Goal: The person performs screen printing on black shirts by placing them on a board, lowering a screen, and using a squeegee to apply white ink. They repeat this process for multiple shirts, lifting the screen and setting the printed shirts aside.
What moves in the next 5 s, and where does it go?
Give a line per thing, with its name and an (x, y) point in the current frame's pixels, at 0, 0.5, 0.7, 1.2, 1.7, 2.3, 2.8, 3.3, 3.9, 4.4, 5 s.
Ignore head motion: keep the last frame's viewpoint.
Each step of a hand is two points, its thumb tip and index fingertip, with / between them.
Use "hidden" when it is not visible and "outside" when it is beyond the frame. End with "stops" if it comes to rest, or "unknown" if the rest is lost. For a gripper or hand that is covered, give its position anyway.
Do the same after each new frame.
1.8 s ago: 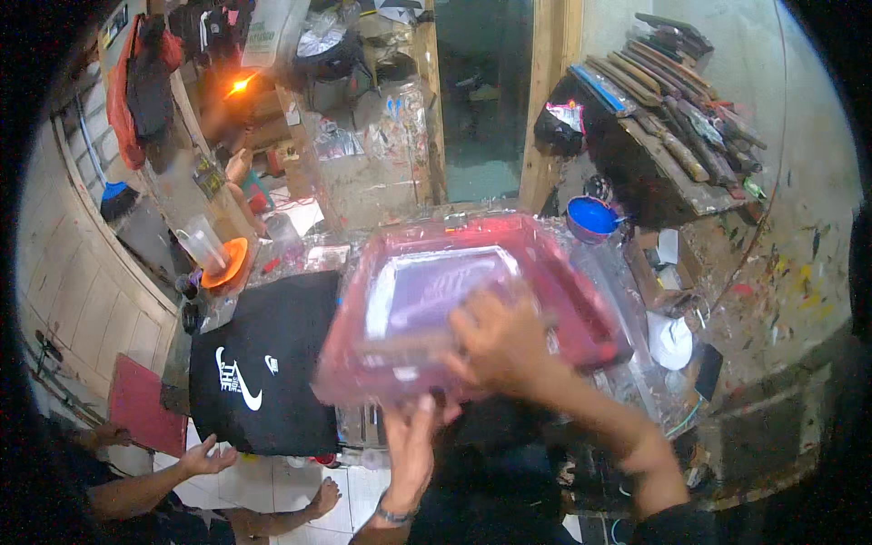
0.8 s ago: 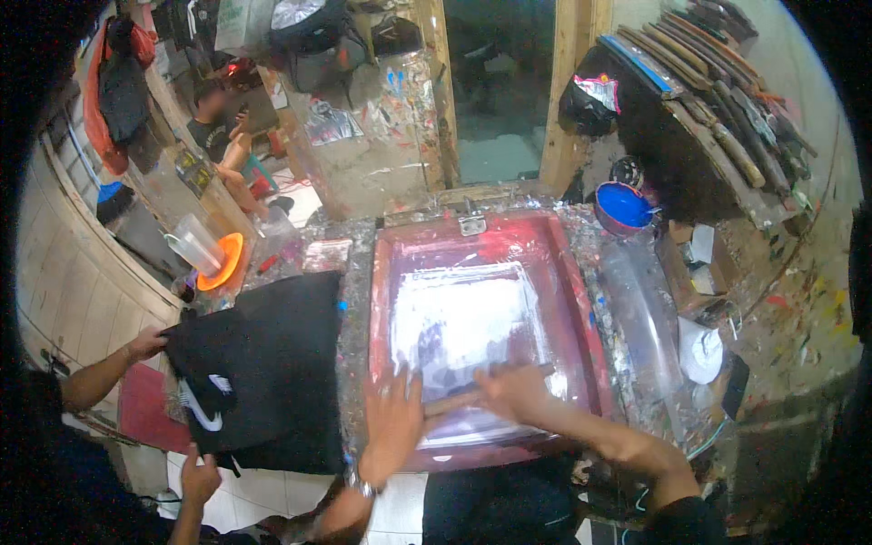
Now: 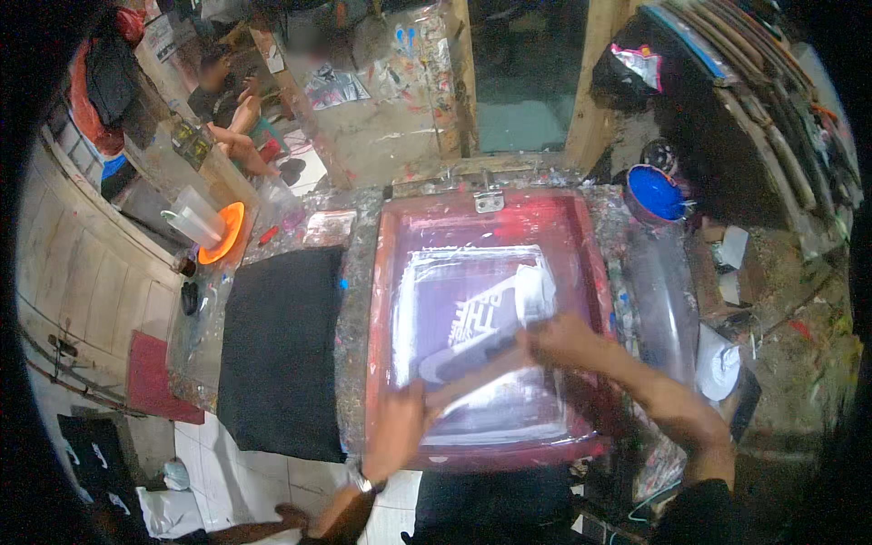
red printing screen frame: (484, 327) (484, 327) (484, 327) (484, 327) (484, 327) (487, 337) (458, 110) (491, 104) (460, 94) (463, 89) (498, 342)
wooden squeegee: (477, 371) (492, 376) (483, 416) (480, 301) (482, 440) (470, 465) (326, 7) outside outside outside (485, 393)
black shirt: hidden hidden hidden hidden hidden hidden (481, 336) (444, 336) (264, 357) stops
black shirt: hidden hidden hidden hidden hidden hidden hidden (591, 312) (500, 354) (501, 353) hidden
left hand: (436, 410)/(420, 395) (454, 377)/(436, 351) (443, 427)/(423, 404) (449, 316)/(423, 300) (445, 449)/(419, 431) (387, 466)/(304, 418) (401, 226)/(396, 209) (281, 290)/(274, 289) (480, 418)/(460, 378) (490, 427)/(480, 383) (456, 472)/(453, 452)
right hand: (531, 351)/(528, 338) (555, 387)/(558, 374) (544, 417)/(549, 401) (526, 307)/(541, 292) (544, 438)/(545, 422) (468, 470)/(519, 455) (421, 3)/(513, 9) outside outside outside (478, 412)/(482, 382)

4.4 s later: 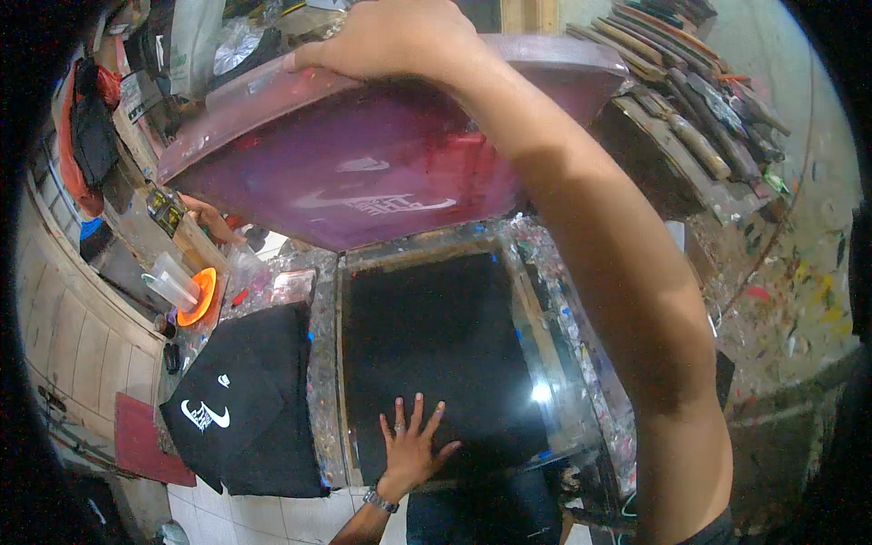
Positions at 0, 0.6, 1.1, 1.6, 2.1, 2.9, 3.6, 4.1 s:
red printing screen frame: (388, 150) (450, 366) (447, 358) (447, 356) (450, 361) (450, 361) (450, 361) (437, 344)
wooden squeegee: (313, 65) (441, 410) (435, 308) (438, 357) (464, 441) (448, 386) (455, 455) (425, 419)
left hand: (459, 446)/(442, 406) (428, 485)/(424, 470) (429, 482)/(427, 469) (435, 488)/(445, 486) (442, 490)/(449, 489) (434, 486)/(439, 480) (428, 487)/(434, 480) (406, 490)/(385, 463)
right hand: (311, 41)/(375, 36) (437, 427)/(437, 401) (432, 316)/(431, 304) (434, 358)/(430, 344) (463, 441)/(455, 422) (445, 389)/(446, 379) (446, 459)/(455, 444) (403, 443)/(451, 411)

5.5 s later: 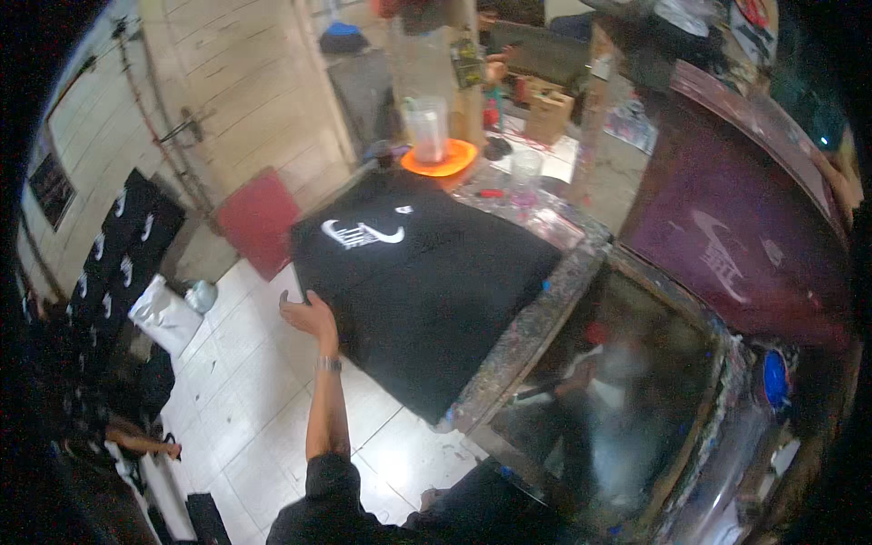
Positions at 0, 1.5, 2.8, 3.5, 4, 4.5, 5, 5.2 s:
red printing screen frame: (743, 218) (727, 216) (731, 222) (723, 219) (719, 222) (660, 389) (638, 405) (625, 394)
wooden squeegee: hidden hidden (797, 157) hidden hidden (657, 432) (595, 464) (650, 336)
black shirt: (409, 279) (449, 287) (449, 287) (449, 287) (449, 287) (449, 287) (449, 287) hidden
black shirt: hidden (586, 385) (632, 420) (637, 407) hidden hidden hidden hidden
left hand: (312, 291)/(298, 289) (630, 343)/(628, 335) (595, 486)/(624, 458) (610, 464)/(632, 425) unknown
right hand: (818, 140)/(827, 151) (808, 157)/(804, 150) (785, 144)/(790, 147) (790, 151)/(790, 137) (795, 149)/(795, 137) (631, 437)/(664, 420) (586, 466)/(593, 452) (642, 342)/(645, 334)

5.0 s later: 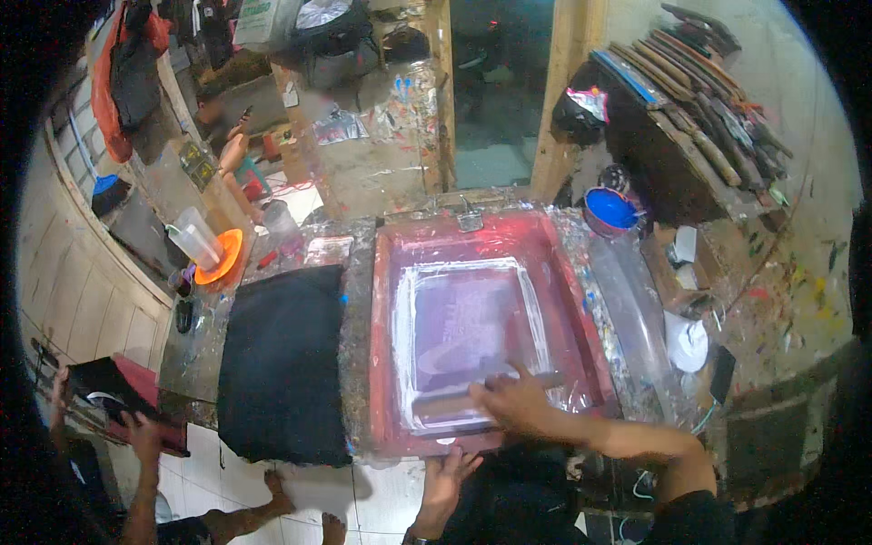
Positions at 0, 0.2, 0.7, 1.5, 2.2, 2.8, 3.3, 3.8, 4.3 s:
red printing screen frame: (484, 327) (464, 329) (471, 330) (473, 327) (479, 336) (471, 292) (461, 149) (457, 144) (440, 131)
wooden squeegee: (488, 395) (455, 271) (481, 401) (466, 311) (481, 420) (476, 290) (441, 70) (432, 65) (424, 37)
black shirt: hidden hidden hidden hidden hidden (493, 398) (460, 343) (463, 331) (252, 371)
left hand: (457, 446)/(457, 435) (448, 454)/(453, 449) (453, 458)/(460, 460) (451, 450)/(456, 451) (446, 455)/(454, 449) (434, 386)/(408, 360) (385, 263)/(383, 245) (395, 236)/(389, 227) (155, 414)/(149, 417)
right hand: (482, 402)/(475, 389) (451, 281)/(452, 273) (480, 397)/(480, 388) (449, 322)/(456, 303) (468, 431)/(480, 412) (453, 314)/(498, 278) (418, 80)/(451, 70) (416, 77)/(471, 80) (428, 36)/(474, 49)

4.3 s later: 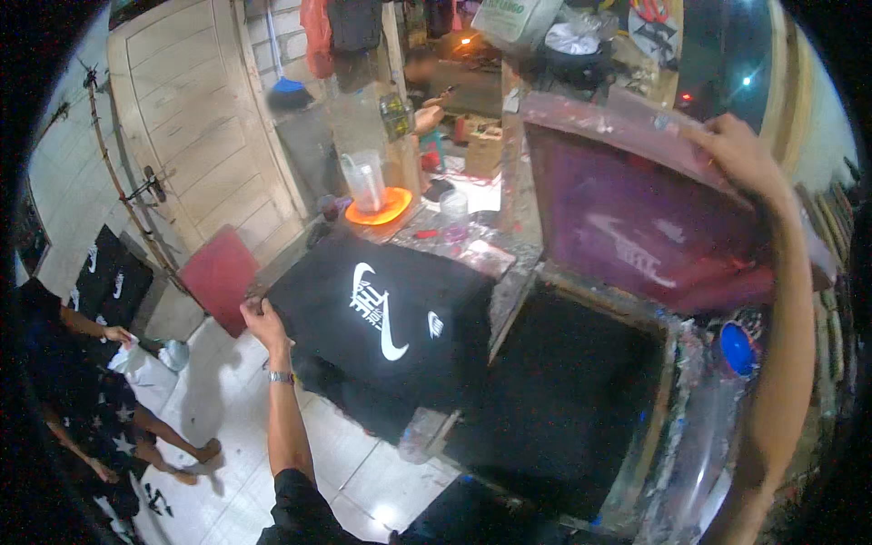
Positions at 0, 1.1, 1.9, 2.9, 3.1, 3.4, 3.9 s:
red printing screen frame: (654, 211) (671, 309) (594, 403) (594, 388) stops
wooden squeegee: (674, 123) (673, 248) (575, 378) (596, 317) (569, 384) (551, 432) (591, 406)
black shirt: (381, 320) (419, 338) (419, 338) hidden hidden hidden hidden
left hand: (265, 298)/(256, 297) (552, 456)/(550, 398) (492, 476)/(494, 470) (574, 314)/(563, 296) (533, 384)/(524, 371) (514, 438)/(504, 421) (565, 393)/(563, 367)
right hand: (681, 127)/(709, 151) (640, 250)/(684, 268) (572, 384)/(575, 372) (627, 333)/(631, 320) (608, 397)/(611, 383) (598, 440)/(601, 426) (618, 437)/(627, 431)

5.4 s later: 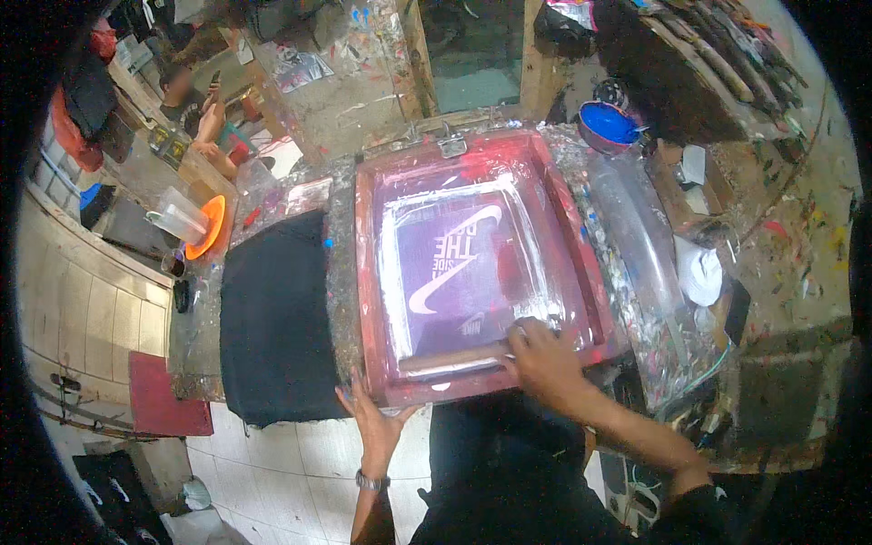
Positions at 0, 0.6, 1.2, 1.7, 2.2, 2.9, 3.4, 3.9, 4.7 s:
red printing screen frame: (480, 266) (457, 187) (409, 42) (398, 33) (399, 23) (413, 28) (402, 23) (407, 35) (401, 33)
wooden squeegee: (480, 356) (433, 131) outside outside outside outside hidden hidden hidden
black shirt: hidden (465, 295) (435, 257) (266, 330) (266, 330) (266, 330) (266, 330) (266, 330) hidden
left hand: (420, 407)/(358, 371) (288, 267)/(260, 261) (318, 204)/(309, 204) (204, 397)/(185, 410) (349, 49)/(231, 68) (436, 354)/(423, 346) (447, 354)/(433, 346) (432, 345)/(421, 334) (293, 257)/(287, 263)
right hand: (494, 371)/(512, 335) (429, 159)/(493, 111) outside outside outside outside outside outside outside

